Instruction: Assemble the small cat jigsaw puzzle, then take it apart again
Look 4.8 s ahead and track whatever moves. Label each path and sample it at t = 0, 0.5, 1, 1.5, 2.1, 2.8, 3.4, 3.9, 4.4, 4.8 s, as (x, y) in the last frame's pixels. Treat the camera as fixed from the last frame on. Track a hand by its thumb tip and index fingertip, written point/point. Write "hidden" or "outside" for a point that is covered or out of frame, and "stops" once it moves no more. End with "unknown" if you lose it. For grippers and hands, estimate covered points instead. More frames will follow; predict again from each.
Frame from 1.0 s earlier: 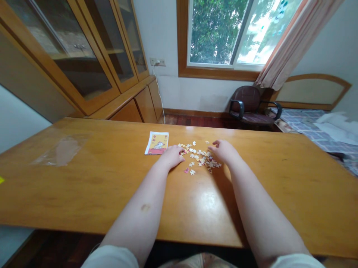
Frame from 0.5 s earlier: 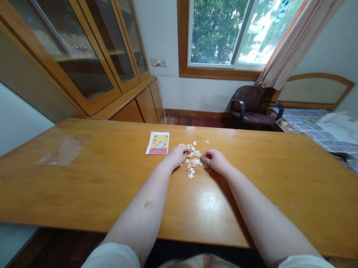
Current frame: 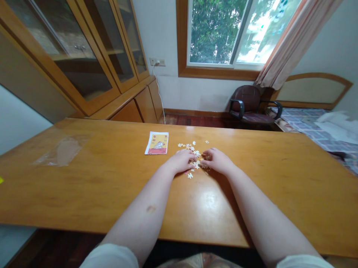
left hand: (194, 168)/(196, 164) (186, 145)/(186, 150) (185, 145)/(186, 147) (190, 150)/(191, 149) (193, 154)/(197, 149) (194, 166)/(192, 164) (187, 152)/(185, 145) (188, 154)/(192, 154) (187, 150)/(191, 149) (189, 150)/(190, 149)
right hand: (201, 162)/(203, 157) (203, 155)/(202, 154) (205, 151)/(206, 145) (201, 153)/(199, 148) (196, 154)/(196, 153) (191, 167)/(195, 164) (196, 158)/(198, 151) (199, 155)/(198, 153) (208, 168)/(208, 160) (205, 154)/(204, 156)

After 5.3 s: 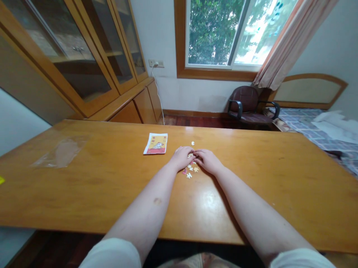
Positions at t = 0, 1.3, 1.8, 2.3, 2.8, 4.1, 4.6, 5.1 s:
pile of small jigsaw pieces: (191, 165) (192, 156) stops
left hand: (195, 157)/(195, 153) (195, 158)/(194, 147) (194, 153)/(193, 144) (192, 152)/(191, 144) (186, 145)/(189, 143) (184, 145)/(188, 144) (187, 150)/(192, 149) (187, 150)/(191, 150)
right hand: (193, 160)/(192, 155) (191, 164)/(193, 149) (192, 158)/(190, 145) (191, 158)/(189, 145) (205, 146)/(203, 145) (206, 148)/(202, 148) (200, 151)/(195, 149) (202, 146)/(202, 149)

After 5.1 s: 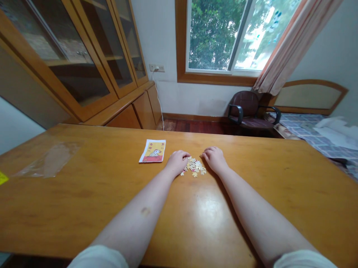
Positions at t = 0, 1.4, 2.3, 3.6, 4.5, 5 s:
right hand: (203, 154)/(203, 157) (198, 159)/(196, 156) (205, 153)/(206, 155) (195, 163)/(194, 156) (200, 158)/(200, 158) (201, 158)/(200, 159)

